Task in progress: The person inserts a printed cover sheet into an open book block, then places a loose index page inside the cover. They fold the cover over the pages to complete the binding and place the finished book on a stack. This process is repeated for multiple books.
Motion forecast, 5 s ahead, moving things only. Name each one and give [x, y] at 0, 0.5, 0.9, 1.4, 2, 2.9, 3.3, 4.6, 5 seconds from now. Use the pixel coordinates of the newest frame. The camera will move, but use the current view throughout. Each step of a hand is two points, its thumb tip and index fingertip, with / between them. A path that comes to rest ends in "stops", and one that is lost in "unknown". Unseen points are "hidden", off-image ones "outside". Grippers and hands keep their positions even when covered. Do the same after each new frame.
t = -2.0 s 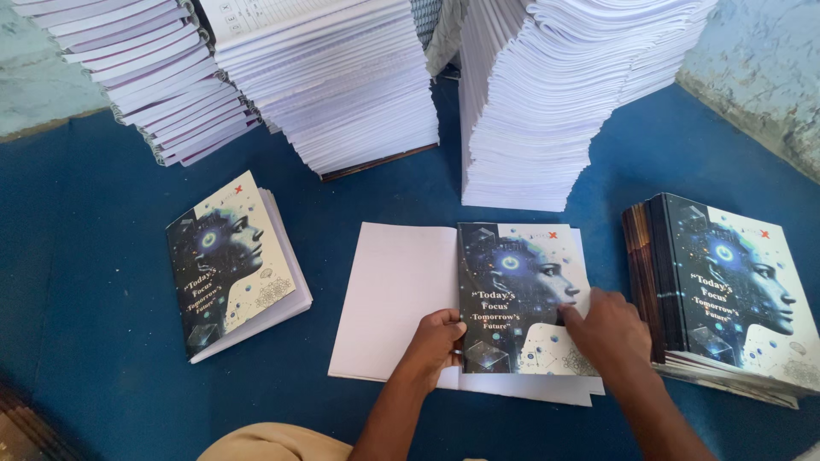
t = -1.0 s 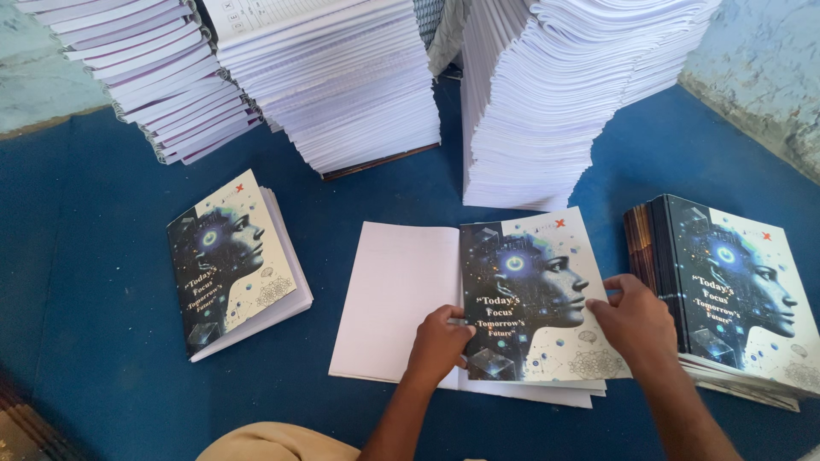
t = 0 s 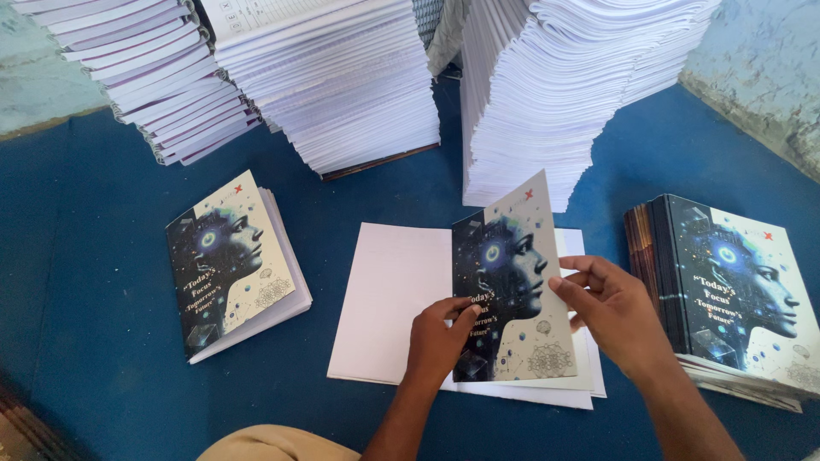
printed notebook cover with a robot face: [509, 288] [494, 285] [496, 298] [493, 307] [471, 309] stops
left hand: [476, 309]/[469, 303] [481, 299]/[478, 307] [462, 286]/[473, 305] [441, 282]/[457, 298] [398, 270]/[439, 270] [361, 305]/[342, 274] [398, 326]/[385, 300] [487, 365]/[444, 307] [488, 365]/[444, 308]
right hand: [558, 283]/[554, 274] [534, 284]/[514, 271] [491, 316]/[490, 292] [465, 356]/[476, 318] [459, 367]/[479, 333] [470, 374]/[478, 332] [470, 376]/[478, 332] [543, 204]/[554, 162] [565, 53]/outside

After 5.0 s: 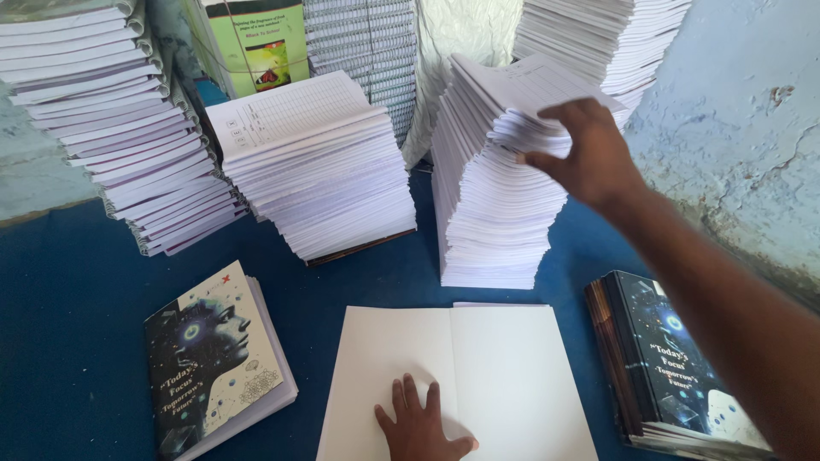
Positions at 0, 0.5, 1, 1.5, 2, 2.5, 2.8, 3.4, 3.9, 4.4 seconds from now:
folded white pages with index sheet: [536, 88] [533, 86] [525, 82] [525, 81] [536, 91] [542, 93] [543, 97] [545, 100] [548, 100] [564, 105]
left hand: [476, 445]/[429, 385] [477, 444]/[430, 386] [476, 443]/[430, 388] [475, 444]/[430, 387] [476, 444]/[430, 387] [475, 437]/[431, 386] [474, 436]/[430, 387] [471, 433]/[428, 384] [471, 431]/[429, 383] [469, 426]/[430, 382]
right hand: [522, 164]/[543, 118] [501, 125]/[528, 111] [506, 113]/[527, 107] [516, 114]/[536, 114] [532, 150]/[542, 115] [553, 134]/[551, 129] [553, 146]/[555, 133] [554, 128]/[571, 140] [560, 132]/[562, 139] [574, 145]/[575, 144]

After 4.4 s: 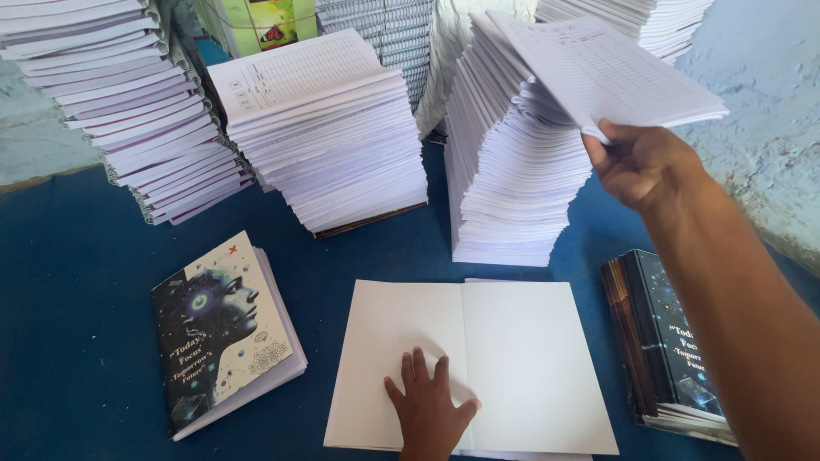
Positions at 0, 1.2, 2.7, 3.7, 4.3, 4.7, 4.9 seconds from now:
folded white pages with index sheet: [602, 72] [620, 257] [518, 351] [517, 355] [516, 354] [520, 353] [527, 348]
left hand: [479, 406]/[440, 361] [475, 381]/[446, 350] [468, 375]/[480, 377] [458, 377]/[448, 349] [467, 381]/[451, 347] [470, 384]/[450, 352] [472, 385]/[462, 364]
right hand: [607, 118]/[606, 117] [594, 345]/[594, 332] [511, 413]/[514, 410] [567, 369]/[564, 386] [541, 356]/[546, 364] [542, 366]/[548, 352] [551, 365]/[557, 347]

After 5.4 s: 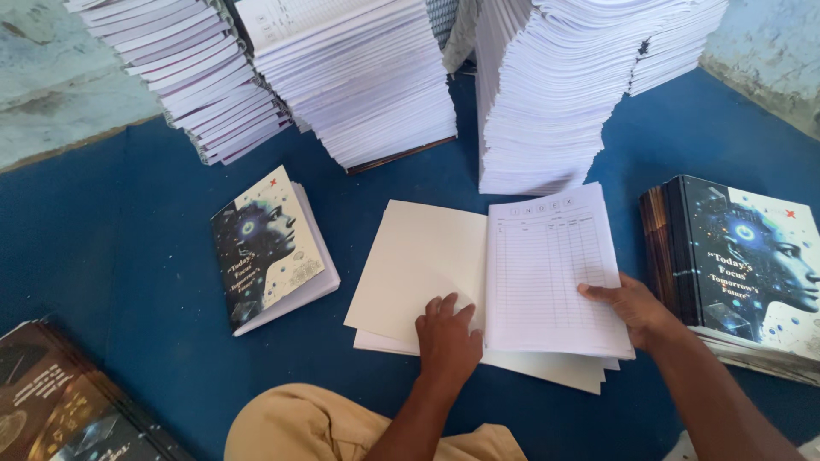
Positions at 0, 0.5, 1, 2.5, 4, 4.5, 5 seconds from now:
printed notebook cover with a robot face: [479, 289] [482, 286] [480, 285] [473, 280] [468, 272] [463, 268] [527, 258]
folded white pages with index sheet: [552, 273] [554, 271] [549, 277] [545, 276] [543, 275] [536, 276] [548, 279]
left hand: [476, 333]/[469, 307] [475, 344]/[479, 308] [462, 343]/[476, 305] [367, 289]/[353, 270] [440, 286]/[440, 273] [440, 269]/[453, 272] [469, 287]/[482, 281]
right hand: [578, 291]/[586, 275] [582, 290]/[591, 275] [576, 294]/[587, 281] [571, 294]/[581, 278] [570, 292]/[578, 277] [563, 294]/[570, 281] [571, 293]/[572, 283]

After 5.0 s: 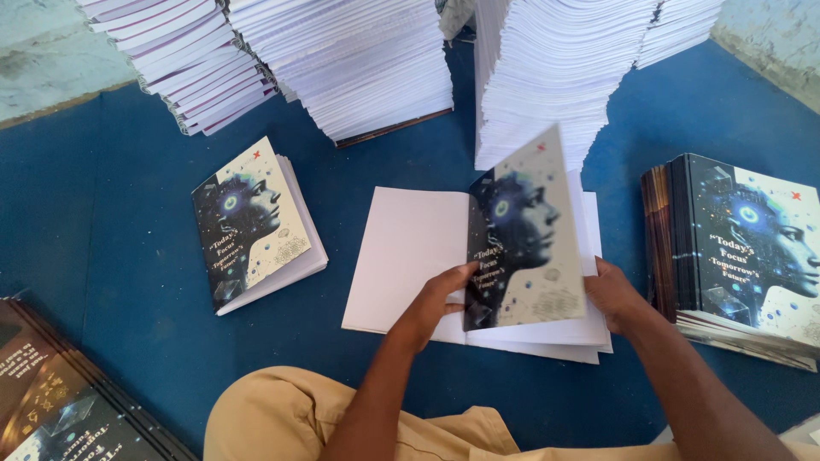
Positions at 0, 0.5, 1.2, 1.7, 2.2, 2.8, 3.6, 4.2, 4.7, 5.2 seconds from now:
printed notebook cover with a robot face: [524, 239] [534, 248] [537, 252] [537, 258] [538, 260] [531, 260] [521, 260] [519, 261] [516, 250] [514, 250]
left hand: [463, 268]/[477, 262] [477, 299]/[484, 277] [482, 316]/[489, 282] [482, 316]/[491, 287] [484, 297]/[488, 275] [470, 274]/[475, 269] [466, 268]/[479, 275] [479, 283]/[480, 278] [476, 276]/[479, 270] [473, 273]/[476, 270]
right hand: [567, 277]/[569, 266] [570, 275]/[564, 271] [572, 285]/[571, 274] [612, 236]/[579, 262] [564, 282]/[569, 278] [557, 281]/[562, 274] [547, 282]/[547, 274] [540, 281]/[548, 279] [561, 255]/[570, 254] [554, 269]/[551, 256]

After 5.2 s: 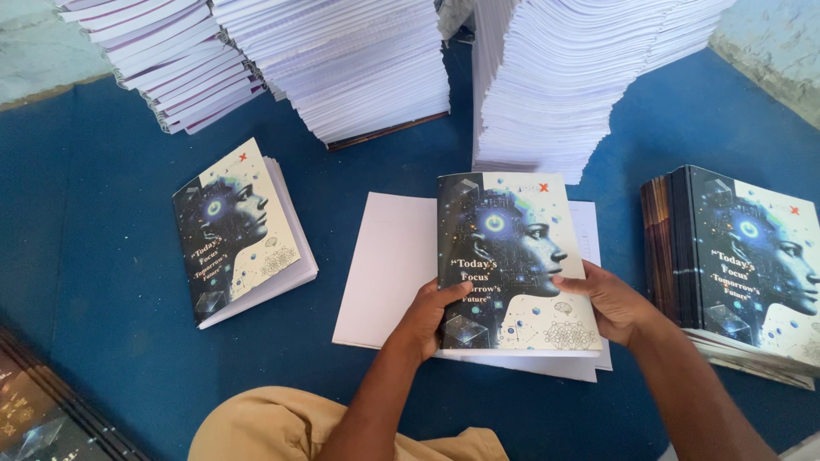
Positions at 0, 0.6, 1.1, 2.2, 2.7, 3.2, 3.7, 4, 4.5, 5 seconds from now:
printed notebook cover with a robot face: [512, 261] [504, 267] [494, 268] [487, 251] [425, 221] [352, 196] [284, 200] [255, 192] [230, 205] [244, 222]
left hand: [470, 285]/[473, 281] [453, 273]/[464, 273] [446, 270]/[456, 270] [434, 276]/[459, 277] [447, 279]/[461, 287] [451, 276]/[462, 282] [450, 275]/[464, 285] [456, 276]/[463, 280] [461, 274]/[468, 284] [457, 275]/[465, 286]
right hand: [553, 282]/[548, 267] [546, 286]/[540, 269] [549, 305]/[543, 295] [556, 296]/[544, 288] [491, 263]/[479, 257] [416, 232]/[407, 226] [346, 226]/[343, 219] [315, 214]/[314, 209] [282, 223]/[282, 216] [289, 241]/[294, 233]

